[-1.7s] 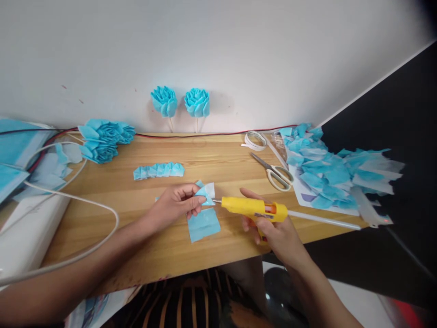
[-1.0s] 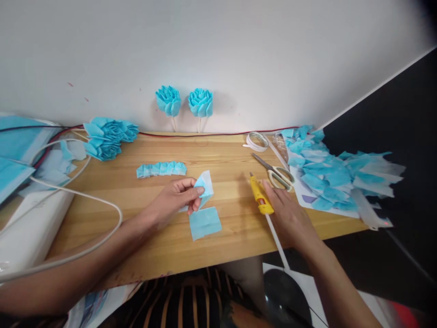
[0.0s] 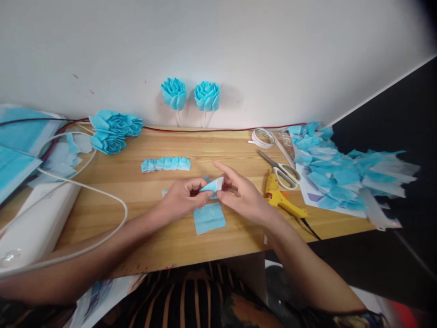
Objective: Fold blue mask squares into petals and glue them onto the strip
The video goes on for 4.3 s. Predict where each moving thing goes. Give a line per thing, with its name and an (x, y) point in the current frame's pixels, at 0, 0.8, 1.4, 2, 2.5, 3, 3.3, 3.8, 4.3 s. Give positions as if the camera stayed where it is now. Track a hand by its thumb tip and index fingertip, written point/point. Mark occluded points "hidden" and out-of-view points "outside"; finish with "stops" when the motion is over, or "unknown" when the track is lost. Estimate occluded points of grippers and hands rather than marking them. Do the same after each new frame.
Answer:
folded blue mask petal: (213, 187) (207, 179) (206, 180) (203, 180) (203, 177) (200, 178) (202, 177) (207, 180) (206, 180)
left hand: (214, 193)/(203, 201) (209, 182)/(200, 188) (209, 184)/(201, 189) (207, 180)/(199, 187) (204, 174)/(200, 185) (204, 172)/(199, 183) (205, 176)/(199, 184) (207, 177)/(203, 186) (203, 171)/(200, 185)
right hand: (217, 193)/(211, 162) (215, 180)/(206, 154) (211, 175)/(210, 175) (216, 177)/(204, 174) (218, 177)/(205, 174) (214, 177)/(202, 174) (218, 173)/(209, 162) (212, 181)/(205, 159) (212, 181)/(204, 161)

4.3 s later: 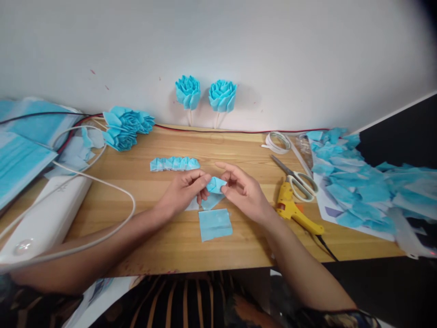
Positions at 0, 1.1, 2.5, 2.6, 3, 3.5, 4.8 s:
yellow hot glue gun: (289, 205) (289, 205) (269, 207) (268, 206) (265, 206) (282, 202) (298, 207)
left hand: (213, 176)/(208, 190) (218, 186)/(210, 192) (218, 182)/(211, 188) (219, 183)/(212, 188) (218, 183)/(214, 188) (218, 182)/(209, 188) (223, 188)/(216, 192)
right hand: (222, 187)/(215, 165) (240, 186)/(233, 166) (268, 210)/(245, 196) (268, 210)/(243, 197) (263, 210)/(241, 193) (288, 212)/(280, 183) (223, 192)/(219, 166)

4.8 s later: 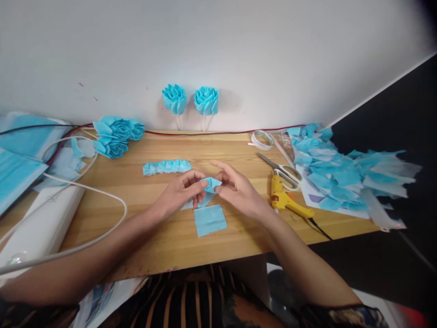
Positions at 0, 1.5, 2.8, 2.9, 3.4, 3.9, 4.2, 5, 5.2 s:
yellow hot glue gun: (283, 198) (283, 198) (283, 198) (283, 198) (283, 198) (291, 195) (291, 176) (226, 157) (221, 159)
folded blue mask petal: (212, 185) (209, 172) (279, 217) (270, 220) (231, 178) (217, 167) (223, 170) (210, 206) (201, 200)
left hand: (213, 183)/(207, 188) (176, 171)/(181, 167) (227, 192)/(221, 204) (246, 197)/(242, 207) (232, 172)/(225, 177) (218, 159)/(220, 153) (222, 160)/(218, 167) (197, 201)/(208, 207) (184, 189)/(199, 199)
right hand: (214, 187)/(208, 164) (212, 167)/(210, 161) (307, 182)/(273, 177) (297, 180)/(262, 180) (313, 200)/(302, 184) (294, 203)/(290, 183) (292, 181)/(278, 180) (225, 156)/(220, 166) (219, 158)/(218, 172)

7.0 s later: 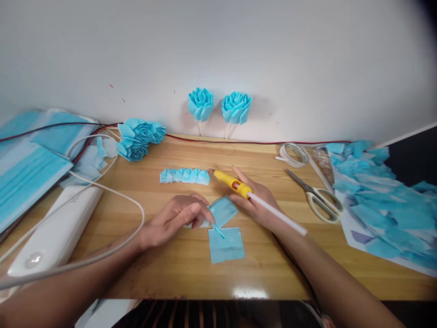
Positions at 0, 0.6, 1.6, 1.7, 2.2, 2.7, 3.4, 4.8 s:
yellow hot glue gun: (234, 184) (287, 194) stops
folded blue mask petal: (218, 231) (221, 215) (213, 179) stops
strip of blue petals: (184, 176) (184, 176) (193, 173) (192, 173) (189, 172) (188, 173) (188, 173) (197, 177)
left hand: (200, 205)/(214, 225) (189, 182)/(212, 208) (195, 182)/(197, 185) (193, 181)/(198, 183) (196, 184)/(201, 186) (201, 186)/(201, 188) (197, 185)/(197, 190) (191, 175)/(195, 175)
right hand: (229, 193)/(227, 170) (249, 214)/(240, 200) (217, 175)/(218, 165) (216, 175)/(216, 166) (216, 174)/(215, 165) (215, 174)/(213, 165) (221, 170)/(208, 173) (235, 175)/(225, 169)

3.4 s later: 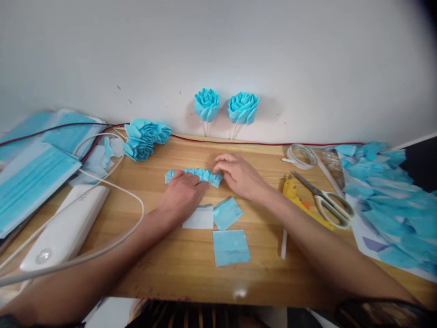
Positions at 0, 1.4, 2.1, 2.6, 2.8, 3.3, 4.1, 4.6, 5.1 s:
folded blue mask petal: (215, 179) (216, 182) (215, 182) (222, 187) (223, 188) (222, 189) (222, 192) (222, 186) (220, 188)
strip of blue petals: (193, 174) (202, 179) (204, 183) (209, 189) (208, 191) stops
left hand: (202, 186)/(201, 191) (196, 176)/(201, 176) (211, 171)/(210, 173) (218, 176)/(219, 179) (219, 178)/(219, 180) (220, 181)/(224, 179) (223, 184)/(224, 181) (222, 179)/(223, 176) (223, 177)/(221, 181)
right hand: (226, 171)/(213, 174) (241, 177)/(231, 171) (226, 178)/(220, 178) (227, 177)/(220, 169) (226, 176)/(220, 172) (226, 180)/(221, 173) (225, 185)/(220, 174) (228, 181)/(224, 168) (228, 180)/(226, 164)

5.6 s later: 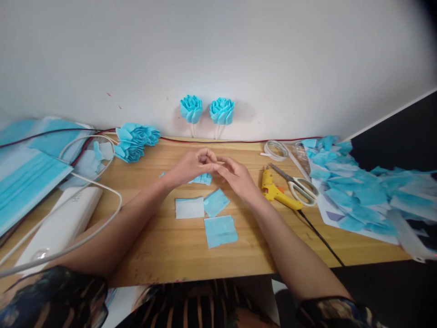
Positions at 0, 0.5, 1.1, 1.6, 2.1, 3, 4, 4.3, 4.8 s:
strip of blue petals: (195, 180) (195, 180) (195, 180) (195, 180) (195, 180) (195, 180) (188, 183) (188, 182) (180, 178)
left hand: (219, 165)/(213, 164) (225, 166)/(214, 167) (213, 185)/(206, 193) (214, 245)/(218, 255) (175, 170)/(177, 174) (205, 165)/(202, 172) (205, 173)/(212, 170) (202, 173)/(211, 166) (186, 157)/(189, 143)
right hand: (216, 166)/(213, 159) (217, 164)/(216, 151) (218, 169)/(206, 174) (213, 241)/(216, 257) (227, 174)/(219, 173) (212, 171)/(210, 174) (208, 173)/(206, 158) (214, 164)/(208, 159) (212, 171)/(208, 159)

